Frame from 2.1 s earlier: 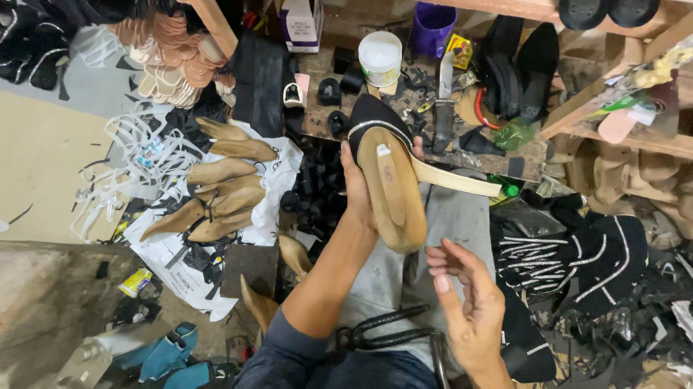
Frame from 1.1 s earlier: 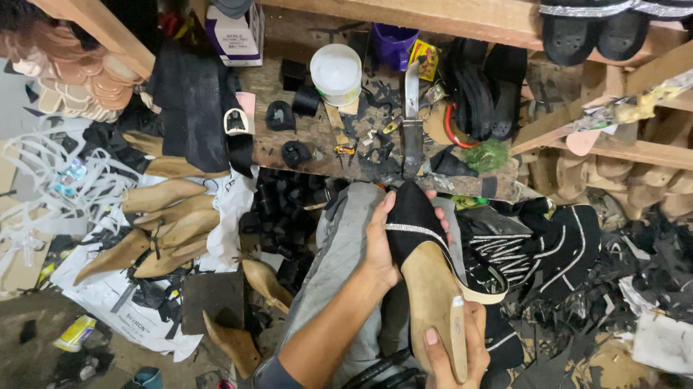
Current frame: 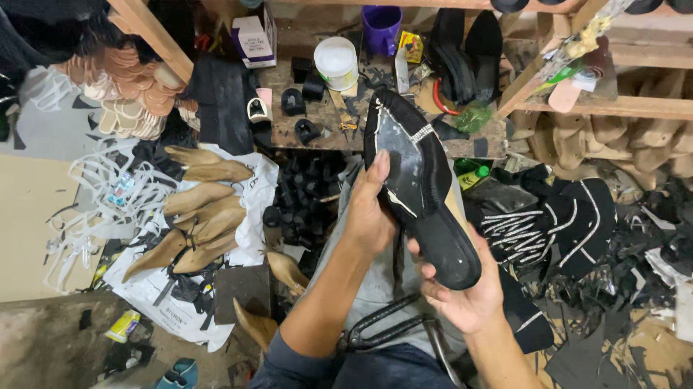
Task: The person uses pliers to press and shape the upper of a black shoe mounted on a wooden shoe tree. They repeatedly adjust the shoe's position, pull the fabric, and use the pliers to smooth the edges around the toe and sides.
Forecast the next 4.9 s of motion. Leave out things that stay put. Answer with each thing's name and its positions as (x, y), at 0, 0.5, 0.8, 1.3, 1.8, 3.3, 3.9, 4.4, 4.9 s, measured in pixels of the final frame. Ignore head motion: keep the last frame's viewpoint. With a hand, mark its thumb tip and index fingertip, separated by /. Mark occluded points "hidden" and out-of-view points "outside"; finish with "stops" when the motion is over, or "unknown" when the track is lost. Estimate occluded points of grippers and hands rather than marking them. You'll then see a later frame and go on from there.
black shoe with rhinestone strap: (420, 186) (373, 141) (383, 142) (384, 151) (349, 138) (350, 161) (360, 141) (358, 178) (369, 173)
wooden shoe last: (450, 200) (376, 153) (384, 154) (385, 161) (353, 148) (355, 169) (396, 180) (358, 172) (383, 176)
black-handled pliers: (381, 326) (376, 327) (374, 300) (413, 258) (404, 255) (425, 114) (429, 119) stops
cobbler's hammer: (442, 351) (442, 351) (442, 351) (442, 351) (442, 351) (442, 351) (442, 351) (441, 342) (458, 276)
left hand: (383, 157)/(400, 147) (364, 130)/(363, 115) (399, 159)/(376, 122) (400, 176)/(382, 137) (365, 148)/(344, 127) (368, 171)/(343, 150) (347, 169)/(366, 144) (319, 141)/(363, 145) (339, 147)/(372, 143)
right hand: (478, 226)/(431, 218) (388, 302)/(391, 280) (381, 308)/(384, 297) (414, 244)/(396, 240) (400, 242)/(393, 241) (417, 122)/(424, 104) (409, 223)/(419, 189) (481, 341)/(468, 323) (441, 280)/(442, 277)

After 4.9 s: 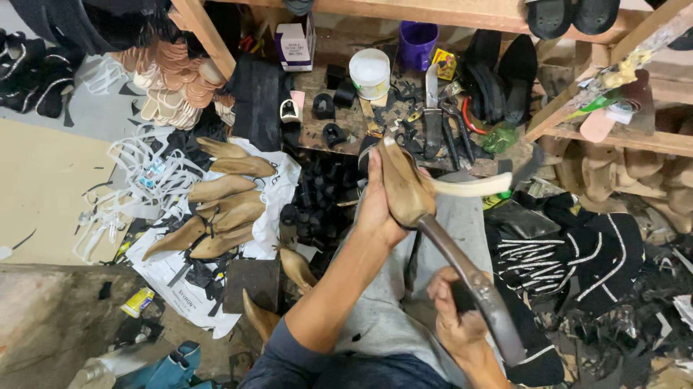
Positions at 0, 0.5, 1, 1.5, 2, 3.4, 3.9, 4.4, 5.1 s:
black shoe with rhinestone strap: (390, 178) (398, 175) (471, 215) (492, 212) (493, 215) (460, 221) (476, 243) (476, 254) (481, 263)
wooden shoe last: (404, 184) (400, 225) (421, 224) (443, 194) (447, 200) (466, 267) (470, 294) (473, 305) (472, 309)
cobbler's hammer: (470, 290) (457, 363) stops
left hand: (363, 150)/(396, 150) (378, 198)/(431, 212) (400, 215)/(423, 206) (368, 206)/(378, 193) (365, 206)/(381, 208) (439, 288)/(439, 273) (437, 277)/(437, 266) (441, 273)/(438, 265) (443, 278)/(441, 274)
right hand: (452, 295)/(453, 293) (498, 302)/(495, 290) (503, 177)/(497, 151) (537, 184)/(546, 163) (538, 188)/(533, 174) (489, 191)/(449, 210) (523, 220)/(477, 214) (520, 239)/(481, 226) (527, 247)/(487, 231)

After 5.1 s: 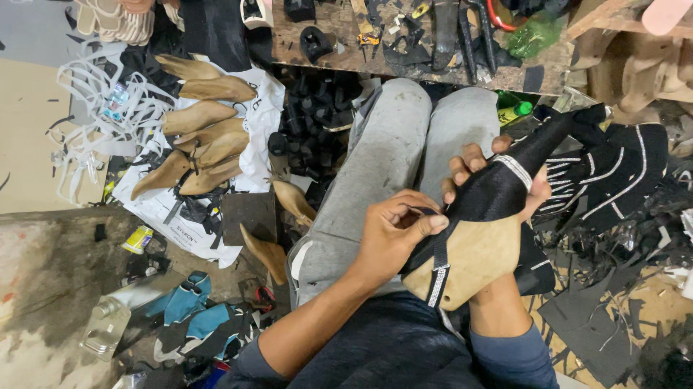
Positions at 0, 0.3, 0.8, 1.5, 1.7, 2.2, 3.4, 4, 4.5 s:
black shoe with rhinestone strap: (489, 203) (500, 208) (475, 131) (467, 117) (465, 113) (465, 117) (461, 107) (453, 109) (455, 124)
wooden shoe last: (474, 254) (483, 266) (458, 143) hidden hidden hidden hidden hidden (357, 119)
cobbler's hammer: (453, 333) (453, 333) (453, 333) (527, 204) (494, 158) (506, 171) (461, 159) (557, 213) (450, 310)
left hand: (443, 221)/(441, 216) (452, 235)/(451, 212) (437, 172)/(435, 114) (439, 134)/(451, 47) (436, 137)/(445, 51) (431, 138)/(436, 55) (417, 144)/(422, 91) (415, 142)/(420, 92) (441, 121)/(516, 76)
right hand: (548, 183)/(500, 164) (570, 186)/(509, 165) (489, 257)/(500, 232) (474, 194)/(497, 182) (466, 166)/(480, 160) (472, 174)/(480, 165) (455, 172)/(462, 174) (480, 179)/(505, 150) (477, 278)/(483, 274)

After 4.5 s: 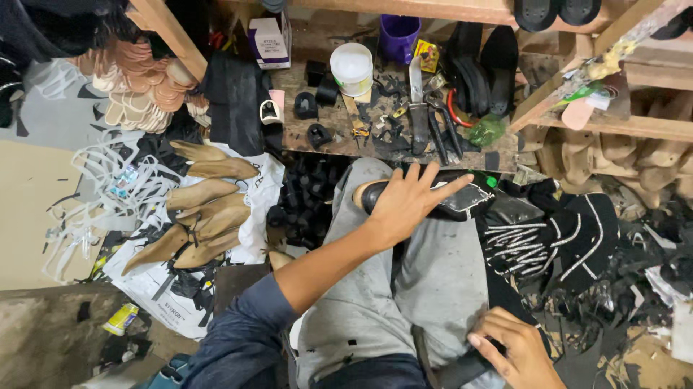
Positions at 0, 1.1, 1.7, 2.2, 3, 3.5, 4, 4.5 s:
black shoe with rhinestone strap: (439, 199) (426, 229) (377, 182) (332, 160) (408, 178) (386, 174) (396, 185) (389, 179)
wooden shoe last: (361, 196) (421, 257) (417, 213) (410, 251) (397, 316) stops
cobbler's hammer: (455, 365) (443, 353) stops
left hand: (427, 196)/(480, 164) (419, 270)/(422, 176) (337, 192)/(381, 168) (288, 166)/(348, 139) (364, 172)/(378, 160) (345, 166)/(411, 166) (349, 173)/(412, 173) (349, 169)/(414, 175)
right hand: (475, 336)/(479, 333) (443, 264)/(440, 255) (426, 244)/(451, 216) (414, 302)/(446, 218) (392, 275)/(402, 261) (437, 271)/(441, 254) (408, 249)/(446, 218) (420, 261)/(410, 235)

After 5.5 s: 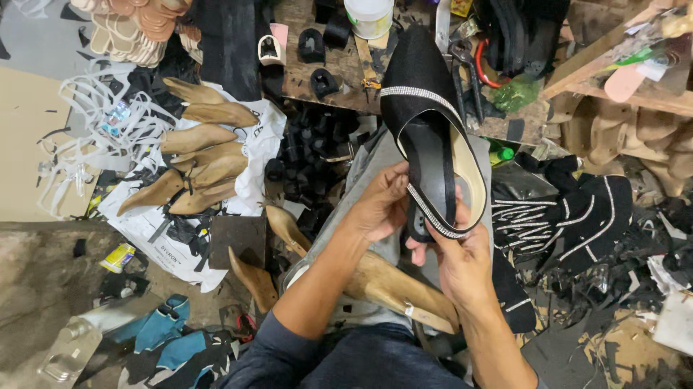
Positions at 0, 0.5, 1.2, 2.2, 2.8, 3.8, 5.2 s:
black shoe with rhinestone strap: (426, 132) (410, 131) (422, 153) (455, 129) outside outside hidden
wooden shoe last: (392, 287) (392, 287) (392, 287) (392, 287) (392, 287) (425, 164) (411, 170)
black pointed insole: (544, 32) (544, 32) (544, 32) (544, 32) (544, 32) (544, 32) (347, 178)
left hand: (403, 181)/(436, 166) (393, 171)/(423, 169) (412, 187)/(427, 176) (402, 164)/(424, 164) (414, 181)/(430, 173) (391, 163)/(399, 150) (315, 155)/(363, 140)
right hand: (429, 221)/(424, 198) (440, 241)/(477, 202) (438, 258)/(459, 236) (442, 219)/(435, 211) outside (494, 131)/(496, 113) (435, 211)/(430, 168)

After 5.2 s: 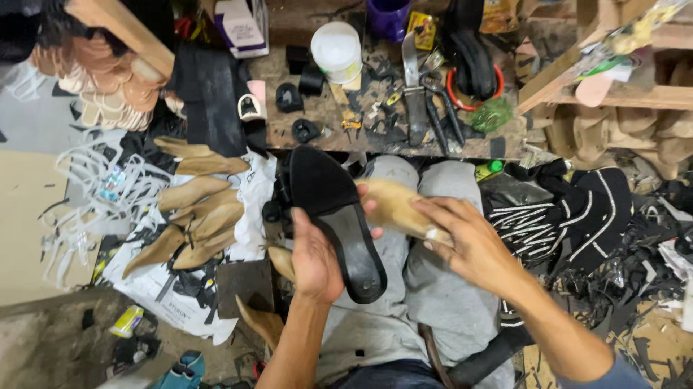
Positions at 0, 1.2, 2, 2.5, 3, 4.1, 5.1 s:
wooden shoe last: (398, 209) (405, 240) (368, 199) (461, 195) (406, 196) (409, 219) (406, 218)
black pointed insole: (338, 221) (384, 221) (371, 202) (466, 162) (406, 184) (414, 203) (398, 200)
left hand: (299, 214)/(346, 189) (348, 227)/(409, 208) (330, 167)/(384, 167) (449, 220)/(447, 164) (447, 172)/(456, 136) (377, 226)/(367, 182) (380, 223)/(367, 179)
right hand: (429, 245)/(417, 203) (405, 293)/(425, 254) (397, 273)/(409, 225) (467, 261)/(498, 233) (450, 238)/(421, 204) (428, 156)/(417, 138) (375, 172)/(370, 170)

